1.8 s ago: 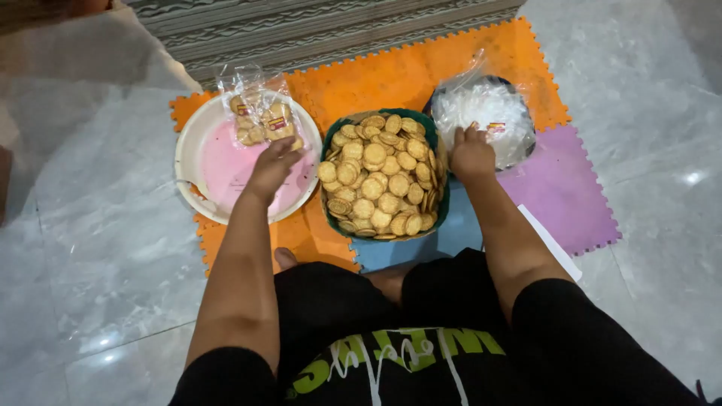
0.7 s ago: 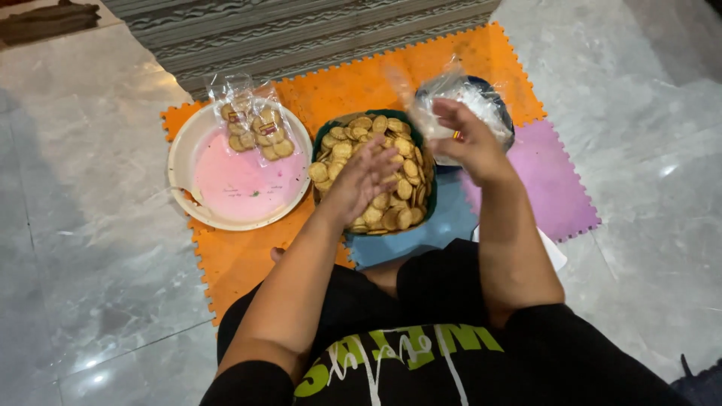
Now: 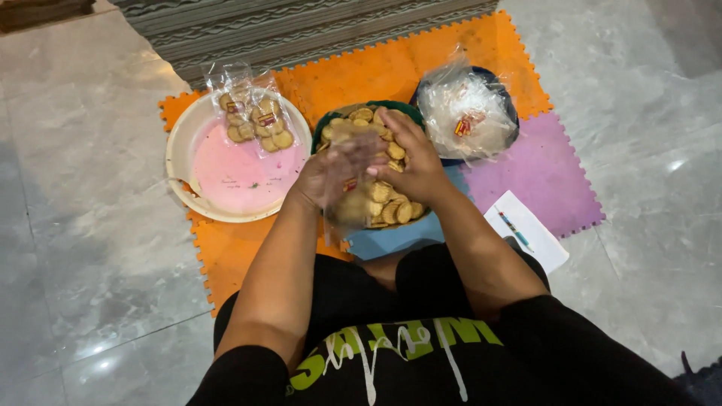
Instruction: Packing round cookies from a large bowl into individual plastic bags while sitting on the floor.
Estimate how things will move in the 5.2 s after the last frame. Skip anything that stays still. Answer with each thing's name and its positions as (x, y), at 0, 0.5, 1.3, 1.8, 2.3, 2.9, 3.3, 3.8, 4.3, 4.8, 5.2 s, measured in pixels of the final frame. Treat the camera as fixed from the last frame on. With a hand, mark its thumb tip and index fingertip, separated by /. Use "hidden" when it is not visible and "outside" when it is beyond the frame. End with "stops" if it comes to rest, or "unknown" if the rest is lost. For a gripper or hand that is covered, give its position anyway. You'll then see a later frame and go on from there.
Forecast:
clear plastic bag with red and yellow label: (347, 183) (360, 204) (342, 173) (343, 184) (354, 199) (358, 211) (359, 153) (366, 158) (359, 159) (343, 140) (345, 141)
round golden cookie: hidden hidden hidden (393, 168) (400, 137) (378, 191) (388, 152) (367, 163) (344, 151) (319, 141) (322, 142)
left hand: (337, 149)/(358, 138) (374, 199)/(393, 167) (321, 140)/(335, 149) (322, 148)/(344, 157) (343, 159)/(368, 173) (352, 164)/(374, 182) (334, 158)/(339, 154) (354, 178)/(348, 162) (351, 165)/(339, 168) (325, 156)/(315, 160) (327, 158)/(318, 162)
right hand: (367, 174)/(380, 115) (380, 201)/(389, 194) (384, 162)/(394, 163) (401, 169)/(399, 165) (405, 142)/(420, 122) (378, 199)/(376, 182) (391, 152)/(406, 140) (389, 175)/(386, 166) (386, 180)/(378, 153) (410, 204)/(408, 199) (408, 214)/(403, 208)

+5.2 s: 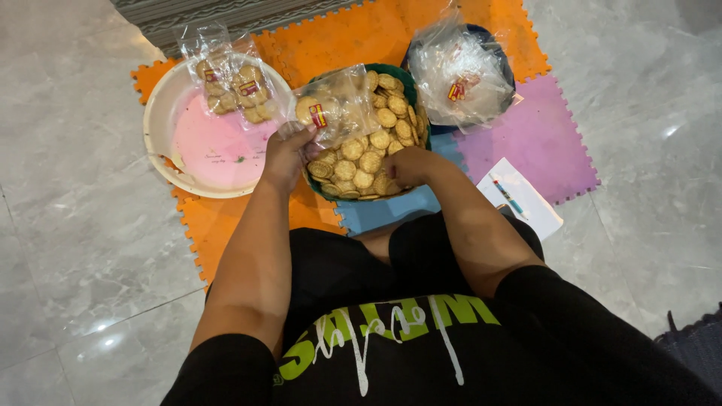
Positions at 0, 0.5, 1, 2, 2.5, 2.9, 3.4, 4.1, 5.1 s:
clear plastic bag with red and yellow label: (333, 108) (331, 110) (340, 117) (349, 123) (350, 124) (351, 123) (361, 146) (358, 165) (358, 128)
round golden cookie: (308, 109) (305, 110) (315, 113) (331, 115) (334, 115) (333, 114) (347, 143) (336, 187) (321, 135)
round golden cookie: hidden (393, 118) (392, 104) (363, 133) (357, 136) (354, 135) (365, 154) (356, 190) (332, 154)
left hand: (313, 127)/(304, 131) (311, 127)/(300, 131) (319, 131)/(307, 135) (331, 132)/(320, 138) (332, 132)/(327, 138) (331, 131)/(327, 141) (303, 109)/(341, 119) (364, 182)/(363, 174) (330, 131)/(328, 124)
right hand: (401, 187)/(395, 180) (413, 121)/(403, 111) (399, 105)/(410, 93) (369, 138)/(368, 113) (366, 147)/(364, 121) (366, 141)/(370, 122) (390, 149)/(385, 136) (366, 150)/(371, 146) (393, 106)/(396, 113)

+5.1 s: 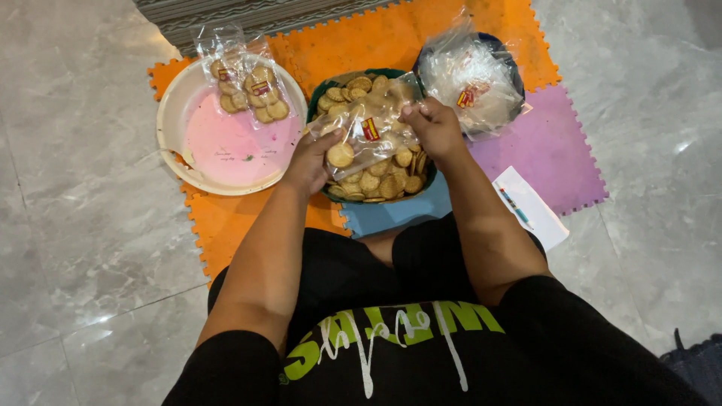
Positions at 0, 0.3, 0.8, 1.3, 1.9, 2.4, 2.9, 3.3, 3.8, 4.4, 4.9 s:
clear plastic bag with red and yellow label: (368, 130) (366, 127) (326, 105) (332, 111) (337, 115) (343, 118) (348, 126) (352, 125) (359, 127) (359, 131) (387, 98)
round golden cookie: (331, 135) (329, 129) (289, 119) (291, 122) (295, 121) (300, 121) (308, 124) (313, 123) (322, 126) (321, 125) (361, 85)
round golden cookie: (341, 155) (337, 152) (302, 139) (303, 142) (306, 142) (310, 143) (317, 147) (323, 146) (331, 149) (332, 150) (357, 107)
round golden cookie: hidden hidden hidden hidden (403, 105) (403, 100) (383, 122) (370, 121) (356, 123) (349, 126) (384, 99)
left hand: (340, 132)/(338, 125) (342, 137)/(340, 130) (296, 117)/(296, 118) (304, 117)/(302, 118) (307, 122)/(303, 119) (315, 122)/(309, 118) (323, 126)/(318, 122) (330, 125)/(325, 117) (339, 130)/(335, 119) (334, 126)/(335, 126) (313, 151)/(308, 161)
right hand: (403, 108)/(406, 116) (404, 108)/(402, 115) (436, 110)/(436, 103) (400, 127)/(401, 116) (411, 112)/(409, 98) (407, 102)/(418, 90) (385, 115)/(390, 104) (388, 132)/(389, 114) (386, 136)/(383, 120) (388, 146)/(370, 123) (417, 119)/(408, 96)

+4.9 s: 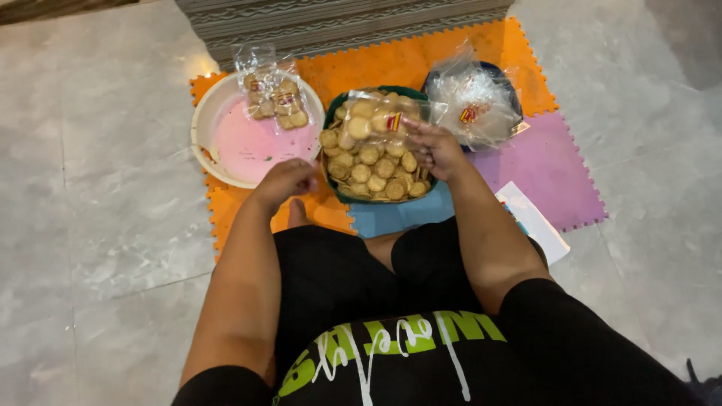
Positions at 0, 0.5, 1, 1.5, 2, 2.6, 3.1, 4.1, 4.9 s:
clear plastic bag with red and yellow label: (386, 120) (399, 113) (434, 125) (477, 153) (413, 127) (380, 162) (376, 155) (368, 163) (370, 167)
round golden cookie: (362, 108) (380, 95) (405, 106) (439, 131) (380, 116) (351, 163) (347, 160) (336, 166) (337, 170)
round golden cookie: (359, 127) (371, 113) (394, 125) (424, 147) (372, 134) (357, 178) (350, 174) (347, 182) (347, 186)
round golden cookie: (382, 121) (396, 115) (427, 124) (459, 152) (401, 132) (377, 167) (370, 159) (362, 160) (360, 165)
left hand: (318, 165)/(314, 175) (337, 220)/(324, 220) (366, 259)/(332, 257) (369, 306)/(344, 304) (365, 327)/(326, 319) (352, 164)/(352, 161) (362, 170)/(356, 162) (347, 168)/(348, 166) (345, 165)/(352, 168)
right hand: (412, 137)/(404, 118) (427, 135)/(421, 111) (458, 161)/(456, 130) (504, 189)/(490, 150) (437, 150)/(440, 139) (411, 162)/(403, 157) (391, 166)/(389, 156) (379, 175)/(381, 158) (393, 174)/(384, 160)

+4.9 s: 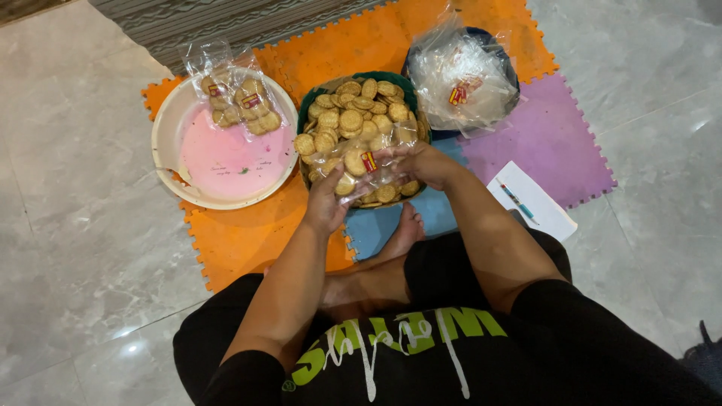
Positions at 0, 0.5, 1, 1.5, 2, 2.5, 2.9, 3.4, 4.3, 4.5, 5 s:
clear plastic bag with red and yellow label: (367, 162) (349, 147) (341, 143) (339, 143) (339, 142) (338, 142) (346, 149) (351, 154) (359, 164) stops
round golden cookie: (332, 168) (318, 165) (312, 166) (310, 164) (309, 162) (307, 163) (311, 166) (314, 165) (324, 168) stops
round golden cookie: (344, 185) (332, 179) (326, 180) (324, 178) (323, 176) (321, 177) (326, 180) (329, 181) (339, 184) stops
round golden cookie: (357, 161) (334, 152) (324, 152) (324, 150) (323, 148) (321, 149) (329, 153) (333, 155) (346, 161) stops
round golden cookie: hidden hidden hidden hidden (408, 129) (423, 109) (416, 108) (403, 119) (386, 162) (382, 168) (380, 169)
left hand: (340, 163)/(348, 164) (329, 161)/(332, 163) (320, 160)/(326, 164) (319, 159)/(325, 163) (317, 158)/(324, 162) (316, 158)/(322, 163) (325, 161)/(325, 167) (330, 164)/(326, 166) (344, 169)/(338, 166) stops
right hand: (393, 169)/(382, 153) (413, 111)/(409, 103) (398, 164)/(402, 146) (403, 154)/(410, 147) (423, 129)/(415, 121) (437, 112)/(434, 101) (430, 110)/(435, 97) (414, 120)/(417, 109) (386, 165)/(384, 146) (382, 173)/(374, 156) (383, 176)/(377, 157)

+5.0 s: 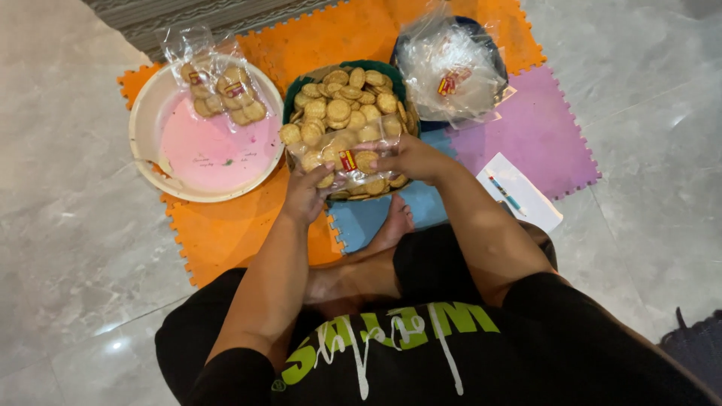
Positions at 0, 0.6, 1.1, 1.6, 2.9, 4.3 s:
clear plastic bag with red and yellow label: (347, 159) (352, 156) (349, 155) (352, 155) (354, 162) (330, 140)
round golden cookie: (311, 161) (315, 159) (313, 157) (316, 159) (315, 163) (291, 157)
round golden cookie: (324, 178) (327, 176) (323, 174) (328, 176) (328, 181) (307, 172)
round golden cookie: (334, 156) (343, 154) (338, 150) (341, 147) (339, 152) (308, 141)
round golden cookie: (365, 161) (376, 154) (365, 157) (360, 159) (347, 172) (323, 156)
left hand: (331, 164)/(322, 158) (344, 174)/(336, 164) (339, 169)/(332, 163) (333, 161)/(331, 162) (335, 164)/(335, 161) (308, 151)/(309, 149)
right hand: (368, 169)/(363, 149) (376, 159)/(373, 137) (374, 159)/(373, 142) (375, 164)/(372, 149) (393, 180)/(369, 160) (395, 114)/(395, 101)

